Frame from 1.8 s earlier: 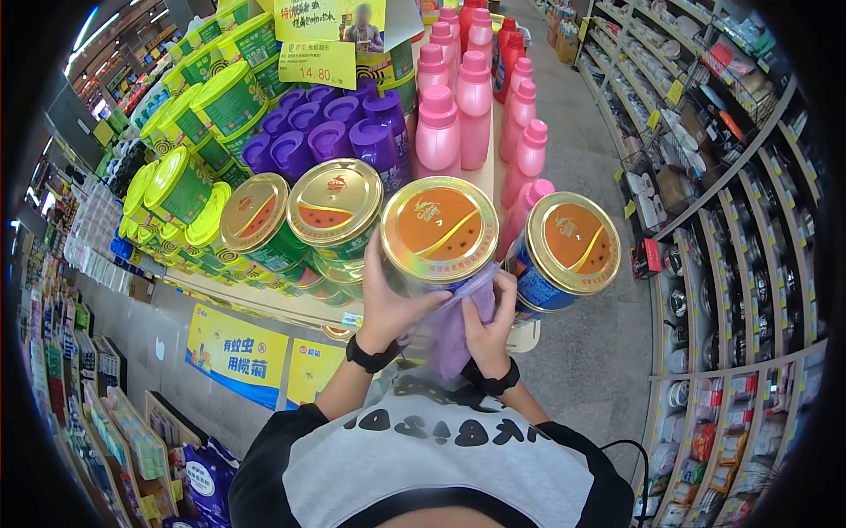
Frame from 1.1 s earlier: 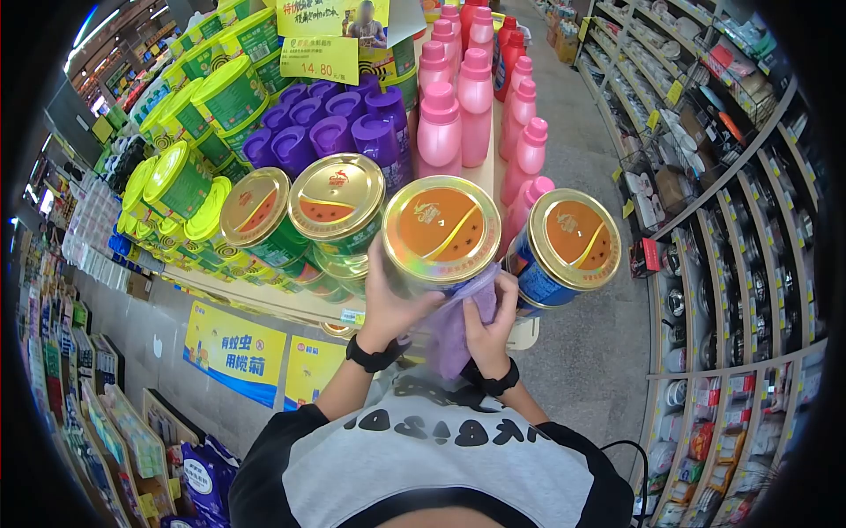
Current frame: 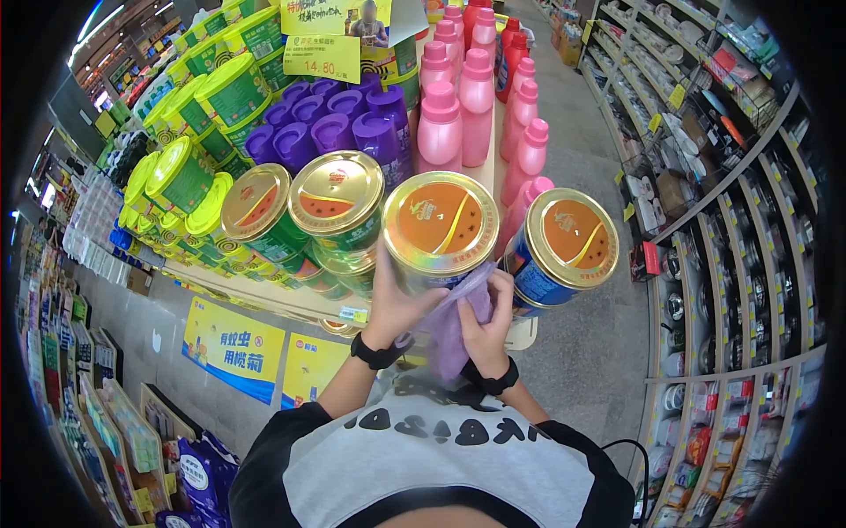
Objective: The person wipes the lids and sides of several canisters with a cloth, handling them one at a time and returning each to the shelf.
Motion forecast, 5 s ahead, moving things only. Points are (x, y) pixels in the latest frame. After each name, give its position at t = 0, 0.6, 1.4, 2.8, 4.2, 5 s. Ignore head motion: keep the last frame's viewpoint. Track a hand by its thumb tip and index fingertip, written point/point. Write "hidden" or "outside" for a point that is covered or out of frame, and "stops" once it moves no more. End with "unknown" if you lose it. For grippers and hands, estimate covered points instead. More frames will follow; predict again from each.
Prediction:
purple cloth: (449, 327) (449, 322) (457, 320) (424, 311) (262, 254) (232, 245)
left hand: (445, 293)/(390, 228) (447, 284)/(390, 221) (443, 285)/(390, 216) (378, 274)/(371, 241) (269, 244)/(223, 206) (273, 237)/(226, 205)
right hand: (458, 300)/(479, 275) (455, 299)/(474, 274) (462, 299)/(481, 274) (449, 288)/(477, 271) (268, 239)/(267, 208) (229, 259)/(216, 237)

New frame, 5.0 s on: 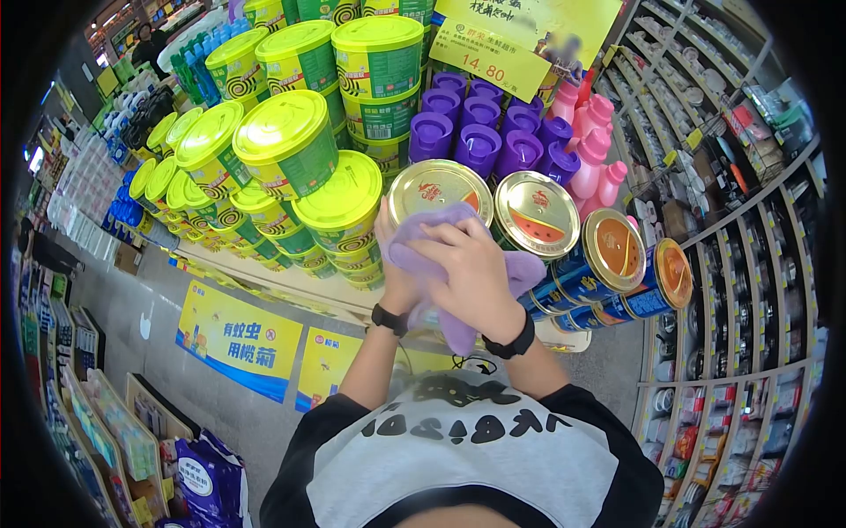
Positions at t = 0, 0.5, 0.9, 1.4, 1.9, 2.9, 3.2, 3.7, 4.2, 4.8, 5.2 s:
purple cloth: (443, 257) (448, 249) (488, 329) (622, 363) (672, 345) (655, 336) (705, 308) (684, 287) (686, 291) (651, 329) (613, 340)
stack of blue canisters with gold and orange lids: (662, 280) (662, 280) (662, 280) (662, 280) (662, 280) (658, 278) (659, 279) (663, 275) (661, 278) (642, 276) (620, 274)
left hand: (449, 246)/(387, 198) (450, 246)/(382, 195) (458, 257)/(385, 197) (465, 263)/(407, 241) (649, 337)/(653, 312) (651, 318)/(637, 260) (651, 316)/(637, 259) (651, 318)/(636, 259) (652, 316)/(639, 259) (639, 323)/(621, 265) (634, 321)/(614, 270)
right hand: (432, 274)/(414, 245) (441, 255)/(432, 223) (507, 317)/(508, 293) (654, 347)/(659, 338) (694, 328)/(694, 320) (675, 305)/(672, 296) (718, 292)/(724, 278) (676, 295)/(673, 276) (685, 276)/(684, 256) (674, 279)/(669, 266) (628, 297)/(623, 288)

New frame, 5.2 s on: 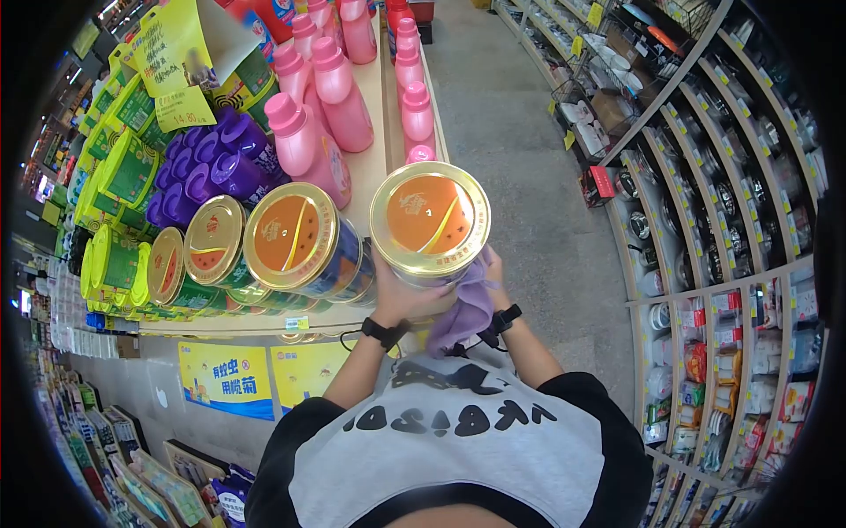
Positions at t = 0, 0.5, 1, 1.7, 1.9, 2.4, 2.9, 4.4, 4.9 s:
purple cloth: (465, 306) (489, 270) (506, 266) (484, 373) hidden hidden hidden (502, 304) (527, 280)
stack of blue canisters with gold and orange lids: (430, 224) (428, 225) (419, 245) (432, 281) (435, 290) (467, 309) (441, 277) (426, 253) (432, 222)
left hand: (445, 289)/(388, 232) (450, 293)/(365, 227) (443, 299)/(336, 260) (447, 356)/(409, 285) (436, 360)/(399, 293) (438, 353)/(405, 295) (421, 341)/(388, 292) (453, 334)/(336, 262) (459, 284)/(370, 221)
right hand: (469, 246)/(465, 234) (490, 227)/(484, 216) (509, 234)/(505, 216) (495, 290)/(477, 275) (490, 287)/(473, 276) (486, 276)/(473, 253) (490, 299)/(483, 277) (514, 246)/(500, 222) (555, 242)/(547, 227)

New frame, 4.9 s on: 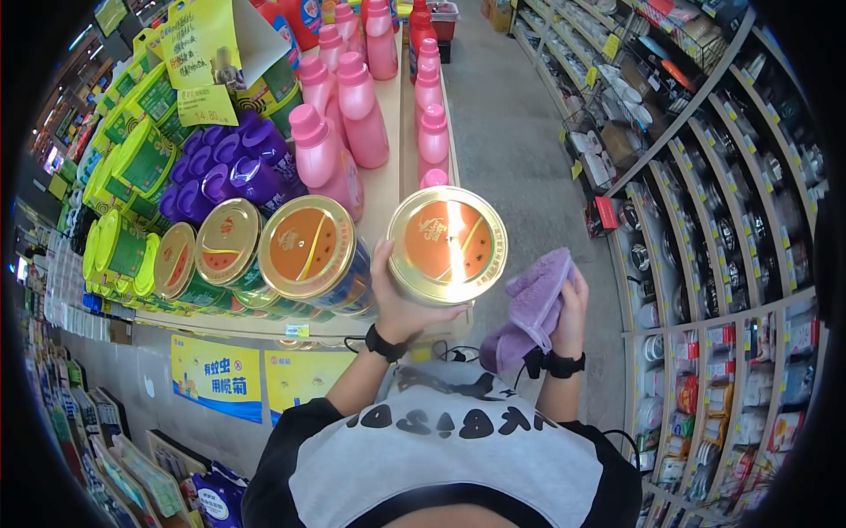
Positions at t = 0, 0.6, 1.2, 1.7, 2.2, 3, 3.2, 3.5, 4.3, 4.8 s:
purple cloth: (529, 308) (508, 281) (487, 306) (486, 308) (480, 311) (487, 303) (489, 304) (491, 310) (485, 315) (479, 321)
left hand: (465, 307)/(387, 241) (459, 308)/(382, 234) (452, 316)/(396, 243) (451, 311)/(397, 243) (449, 310)/(394, 241) (450, 308)/(395, 232) (393, 282)/(386, 234) (383, 252)/(395, 229) (384, 253)/(403, 242) (395, 259)/(404, 246)
right hand: (558, 273)/(551, 258) (524, 257)/(527, 242) (496, 254)/(492, 232) (496, 255)/(491, 233) (493, 253)/(490, 235) (498, 252)/(494, 233) (498, 254)/(496, 233) (496, 268)/(489, 245) (475, 303)/(477, 241) (469, 305)/(472, 242)

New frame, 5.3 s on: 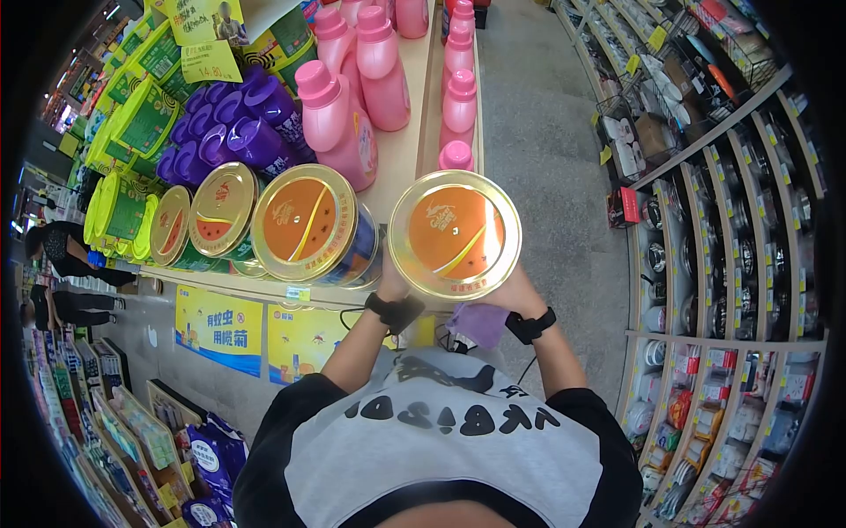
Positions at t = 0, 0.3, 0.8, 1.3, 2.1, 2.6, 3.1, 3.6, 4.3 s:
purple cloth: (477, 325) (480, 341) hidden hidden (504, 346) (508, 306) (487, 315) (487, 329) (487, 327)
stack of blue canisters with gold and orange lids: (453, 236) (456, 255) (455, 366) (450, 410) (427, 416) hidden hidden hidden hidden
left hand: (403, 242)/(414, 221) (402, 261)/(417, 236) (391, 340)/(437, 296) (366, 386)/(416, 307) (346, 392)/(421, 329) unknown
right hand: (462, 299)/(474, 238) (469, 305)/(480, 255) (474, 354)/(489, 290) (467, 385)/(483, 327) (495, 380)/(468, 348) (476, 264)/(484, 255) (467, 266)/(463, 251) (476, 280)/(479, 261) (478, 274)/(468, 281)

